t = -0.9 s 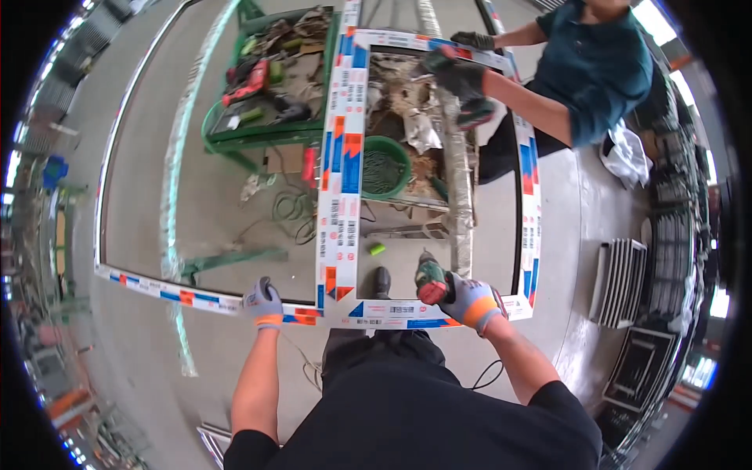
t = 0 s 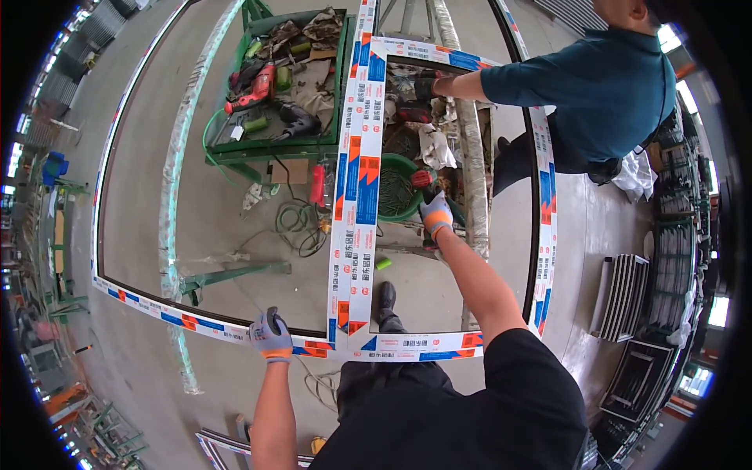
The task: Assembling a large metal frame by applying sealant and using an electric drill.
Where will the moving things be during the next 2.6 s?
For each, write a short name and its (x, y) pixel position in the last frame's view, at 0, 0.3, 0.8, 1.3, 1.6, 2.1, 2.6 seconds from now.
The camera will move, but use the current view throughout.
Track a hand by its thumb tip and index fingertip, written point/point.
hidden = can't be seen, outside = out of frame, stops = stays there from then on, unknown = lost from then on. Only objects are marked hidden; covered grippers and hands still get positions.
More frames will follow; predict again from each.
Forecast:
red and green cordless drill: (427, 183) (443, 176) (432, 182) (441, 215) stops
left hand: (276, 319)/(273, 311) (279, 320)/(276, 311) (276, 323)/(273, 314) (273, 313)/(269, 305) (289, 309)/(289, 302) (271, 345)/(266, 330) (241, 360)/(238, 356)
right hand: (422, 201)/(435, 193) (442, 192)/(452, 186) (428, 200)/(436, 188) (380, 315)/(392, 291) (326, 360)/(337, 341) (302, 367)/(308, 346) (284, 356)/(288, 323)

